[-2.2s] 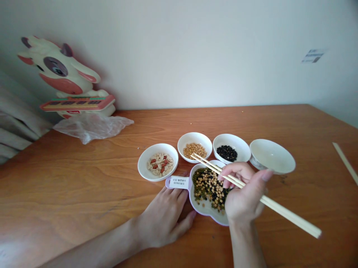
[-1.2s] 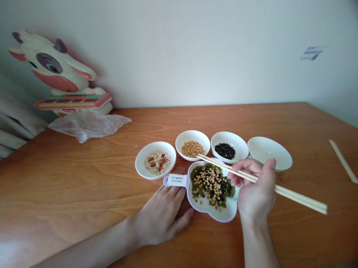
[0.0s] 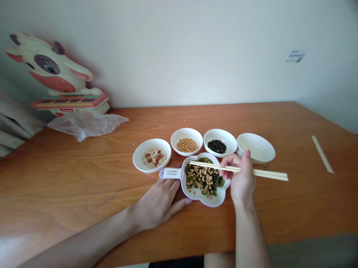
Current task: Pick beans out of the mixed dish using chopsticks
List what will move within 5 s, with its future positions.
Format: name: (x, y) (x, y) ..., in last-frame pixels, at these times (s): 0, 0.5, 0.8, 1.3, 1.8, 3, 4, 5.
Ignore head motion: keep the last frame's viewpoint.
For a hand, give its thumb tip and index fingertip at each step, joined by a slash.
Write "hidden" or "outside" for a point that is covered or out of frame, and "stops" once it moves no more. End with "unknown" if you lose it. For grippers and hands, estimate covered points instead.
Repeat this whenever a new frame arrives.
pair of wooden chopsticks: (237, 170) (248, 180) (255, 185) (248, 186) (253, 185) (245, 185) hidden (253, 197)
left hand: (189, 200)/(184, 189) (192, 200)/(181, 195) (193, 200)/(186, 191) (192, 200)/(183, 193) (190, 198)/(184, 189) (188, 198)/(184, 189) (188, 199)/(184, 191) (193, 211)/(188, 181)
right hand: (252, 149)/(224, 169) (267, 161)/(236, 177) (266, 165)/(243, 183) (262, 168)/(241, 184) (266, 166)/(245, 184) (262, 167)/(233, 184) unknown

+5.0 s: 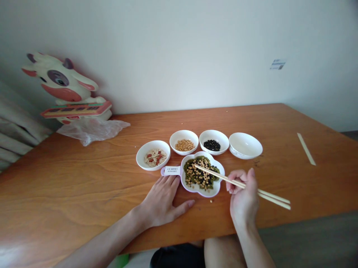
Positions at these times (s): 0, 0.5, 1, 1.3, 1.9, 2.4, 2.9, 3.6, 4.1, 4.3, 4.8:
pair of wooden chopsticks: (241, 185) (253, 170) (244, 203) (223, 209) (255, 162) (232, 159) (234, 164) (236, 166) (232, 166) (232, 165) (235, 166)
left hand: (191, 203)/(186, 177) (191, 203)/(186, 176) (190, 199)/(186, 179) (190, 200)/(186, 178) (192, 202)/(183, 178) (197, 229)/(206, 219) (200, 229)/(209, 208) (197, 226)/(204, 209) (189, 206)/(196, 202) (183, 201)/(191, 199) (176, 189)/(181, 188)
right hand: (254, 166)/(232, 179) (248, 144)/(231, 170) (261, 195)/(239, 200) (244, 204)/(228, 220) (272, 146)/(253, 161) (223, 142)/(217, 165) (231, 146)/(214, 168) (237, 150)/(217, 171) (233, 150)/(215, 171) (233, 150)/(215, 171) (240, 149)/(218, 171)

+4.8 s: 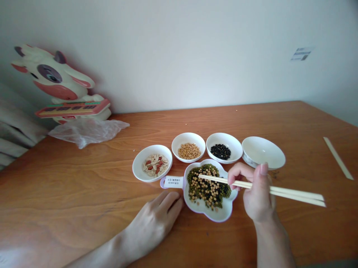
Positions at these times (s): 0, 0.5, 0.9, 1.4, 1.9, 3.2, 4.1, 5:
pair of wooden chopsticks: (257, 188) (256, 188) (254, 187) (255, 188) (256, 188) (261, 182) (271, 188) (255, 192)
left hand: (178, 208)/(185, 205) (184, 211)/(183, 212) (188, 210)/(182, 215) (188, 214)/(183, 218) (187, 214)/(183, 218) (188, 221)/(178, 228) (190, 223)/(185, 221) (187, 215)/(182, 223)
right hand: (265, 166)/(232, 189) (261, 167)/(229, 190) (258, 166)/(230, 190) (260, 167)/(230, 191) (261, 167)/(230, 190) (286, 162)/(232, 169) (258, 165)/(239, 177) (236, 170)/(228, 184)

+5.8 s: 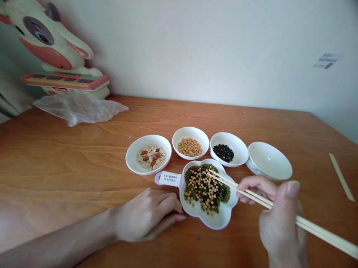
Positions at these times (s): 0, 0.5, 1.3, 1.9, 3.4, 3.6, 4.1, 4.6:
pair of wooden chopsticks: (280, 211) (269, 208) (271, 209) (264, 205) (264, 206) (261, 204) (260, 205) (251, 202)
left hand: (181, 217)/(182, 217) (182, 222)/(174, 227) stops
right hand: (290, 187)/(238, 194) (271, 180)/(231, 197) (282, 186)/(229, 196) (268, 179)/(227, 194) (270, 180)/(225, 193) (266, 180)/(225, 193) (263, 178)/(223, 192) (252, 177)/(220, 192)

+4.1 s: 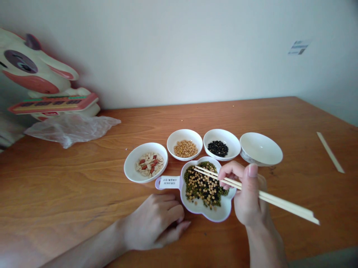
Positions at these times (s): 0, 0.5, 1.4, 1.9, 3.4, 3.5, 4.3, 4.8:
pair of wooden chopsticks: (252, 191) (243, 190) (245, 190) (264, 199) (244, 192) (243, 192) (247, 195) (243, 194)
right hand: (249, 166)/(219, 185) (239, 167)/(217, 186) (244, 166)/(216, 185) (283, 180)/(224, 186) (243, 173)/(216, 190) (243, 173)/(215, 190) (250, 175)/(218, 192) (242, 174)/(214, 191)

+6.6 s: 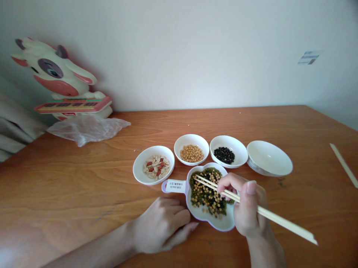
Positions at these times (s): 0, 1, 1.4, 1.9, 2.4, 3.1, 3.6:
pair of wooden chopsticks: (251, 205) (278, 212) (282, 211) (267, 206) (257, 202) (277, 211) (297, 207)
right hand: (247, 184)/(221, 199) (340, 205)/(244, 184) (294, 189)/(239, 196) (265, 181)/(230, 198) (254, 178)/(225, 196) (291, 193)/(235, 197) outside/(283, 188)

